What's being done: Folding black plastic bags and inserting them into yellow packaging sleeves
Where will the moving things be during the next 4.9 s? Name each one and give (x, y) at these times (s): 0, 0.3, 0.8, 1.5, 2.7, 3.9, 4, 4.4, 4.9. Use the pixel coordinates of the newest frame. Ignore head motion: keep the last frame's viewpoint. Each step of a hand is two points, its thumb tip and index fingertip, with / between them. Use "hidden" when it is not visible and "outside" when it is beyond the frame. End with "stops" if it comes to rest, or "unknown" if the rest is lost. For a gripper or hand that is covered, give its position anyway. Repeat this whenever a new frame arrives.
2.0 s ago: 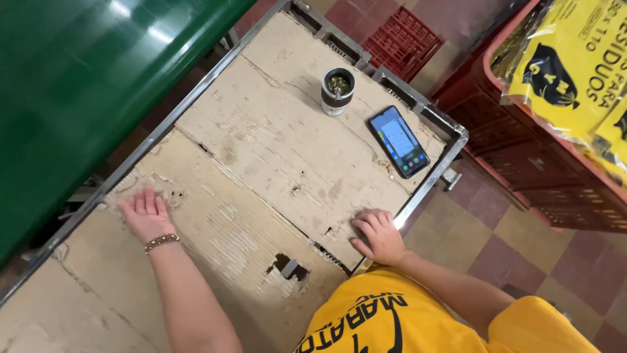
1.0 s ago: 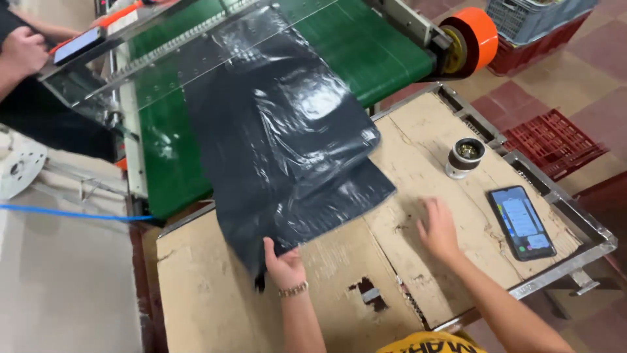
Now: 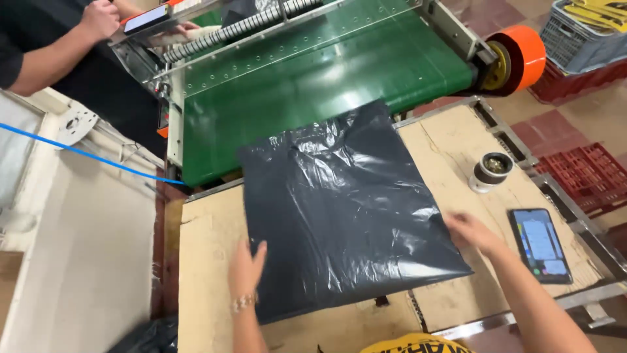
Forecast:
black plastic bag stack: (343, 211) (335, 211) (344, 226) (345, 231) (347, 254) (344, 266) (345, 265) (353, 263) (355, 263)
left hand: (264, 244)/(249, 242) (264, 303)/(261, 315) (268, 344)/(263, 350) (351, 221)/(342, 202) (311, 215)/(300, 196) (349, 302)/(341, 286) (370, 293)/(363, 274) (310, 277)/(284, 259) (314, 316)/(282, 288)
right hand: (444, 218)/(447, 225) (448, 254)/(454, 257) (482, 269)/(491, 268) (380, 154)/(397, 134) (341, 197)/(340, 178) (367, 301)/(364, 275) (336, 301)/(329, 264) (381, 247)/(389, 219) (409, 234)/(425, 209)

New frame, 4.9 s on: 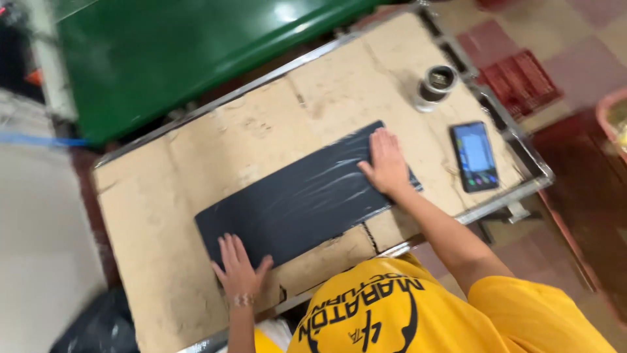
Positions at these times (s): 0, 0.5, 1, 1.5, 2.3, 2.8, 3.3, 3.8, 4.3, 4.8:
black plastic bag stack: (306, 201) (309, 202) (339, 223) (348, 189) (355, 193) (336, 193) (338, 193) (345, 199) (376, 231) (386, 233)
yellow printed packaging sleeve: outside outside outside outside outside outside outside outside (213, 211) (259, 172)
left hand: (272, 258)/(234, 237) (277, 266)/(281, 256) (299, 218)/(309, 225) (299, 210)/(295, 218) (335, 166)/(328, 156) (276, 344)/(277, 341) outside outside (280, 198)/(280, 199) (311, 195)/(300, 190)
right hand: (358, 162)/(372, 134) (299, 270)/(289, 239) (348, 259)/(334, 251) (465, 212)/(467, 200) (435, 184)/(439, 160) (352, 174)/(348, 164) (352, 179)/(355, 172) (362, 182)/(358, 174) (407, 215)/(405, 211) (422, 218)/(419, 213)

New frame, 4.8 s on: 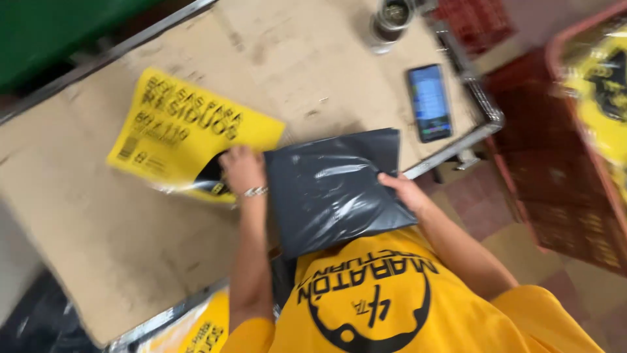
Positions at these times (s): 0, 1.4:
black plastic bag stack: (338, 191) (274, 184)
yellow printed packaging sleeve: (194, 135) (177, 118)
left hand: (258, 157)/(246, 152) (208, 199)/(200, 183)
right hand: (373, 174)/(370, 168) (256, 107)/(263, 102)

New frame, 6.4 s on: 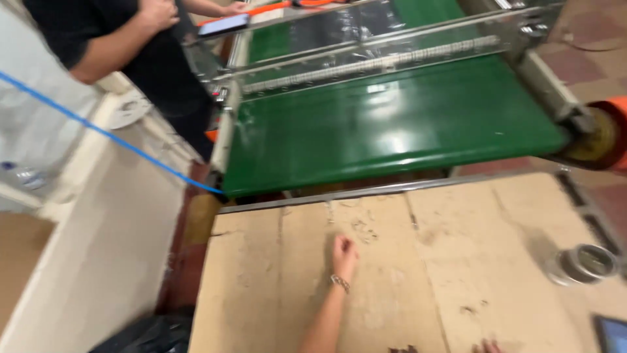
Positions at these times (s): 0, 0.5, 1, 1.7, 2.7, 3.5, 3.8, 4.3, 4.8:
black plastic bag stack: (343, 26) (343, 26) (348, 126) outside (422, 256) (384, 286) (385, 282) (445, 315) (425, 283)
left hand: (351, 241)/(351, 240) (355, 191)/(358, 199) (330, 201)/(350, 194) outside (277, 299)/(269, 318) outside outside outside (331, 314)/(310, 297)

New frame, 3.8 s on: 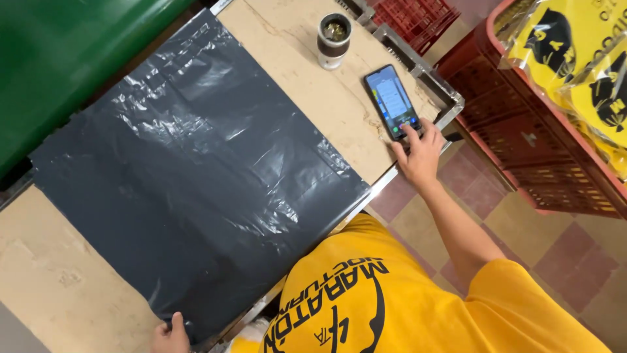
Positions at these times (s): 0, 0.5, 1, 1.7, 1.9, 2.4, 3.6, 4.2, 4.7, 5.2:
black plastic bag stack: (201, 176) (157, 200) (97, 187) (181, 162) (191, 174) (201, 202) (172, 220) (222, 224) (245, 212) (261, 208)
left hand: (177, 313)/(175, 326) (196, 333)/(192, 341) (182, 240)/(148, 244) (210, 151)/(196, 133) (138, 162)/(148, 147) (103, 237)/(79, 250) (168, 294)/(165, 295) (253, 252)/(211, 238) (223, 216)/(183, 205) (234, 272)/(233, 270)
right hand: (394, 141)/(403, 128) (350, 190)/(348, 170) (349, 169)/(343, 150) (220, 61)/(228, 48) (210, 60)/(218, 48) (301, 98)/(292, 97) (317, 152)/(316, 148) (271, 220)/(253, 184) (249, 184)/(240, 146) (262, 271)/(234, 233)

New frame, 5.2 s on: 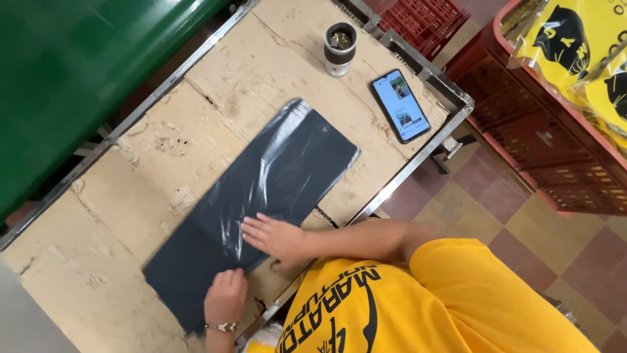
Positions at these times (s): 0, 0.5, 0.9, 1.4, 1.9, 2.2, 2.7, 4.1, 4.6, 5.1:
black plastic bag stack: (253, 211) (280, 181) (279, 178) (284, 180) (283, 221) (260, 204) (269, 224) (328, 216) (288, 216) (272, 256)
yellow printed packaging sleeve: outside outside outside outside outside outside outside (150, 286) (141, 288) (147, 269)
left hand: (242, 276)/(240, 274) (202, 229)/(226, 215) (235, 208)/(233, 219) (251, 153)/(237, 150) (269, 208)/(251, 202) (277, 342)/(275, 342) outside (221, 233)/(206, 227) (230, 273)/(210, 267) (219, 300)/(197, 300)
right hand: (268, 275)/(240, 237) (299, 211)/(295, 214) (321, 196)/(311, 207) (340, 175)/(335, 167) (289, 175)/(278, 172) (269, 180)/(268, 170) (280, 207)/(273, 197) (352, 192)/(350, 187) (302, 189)/(304, 188) (317, 271)/(326, 275)

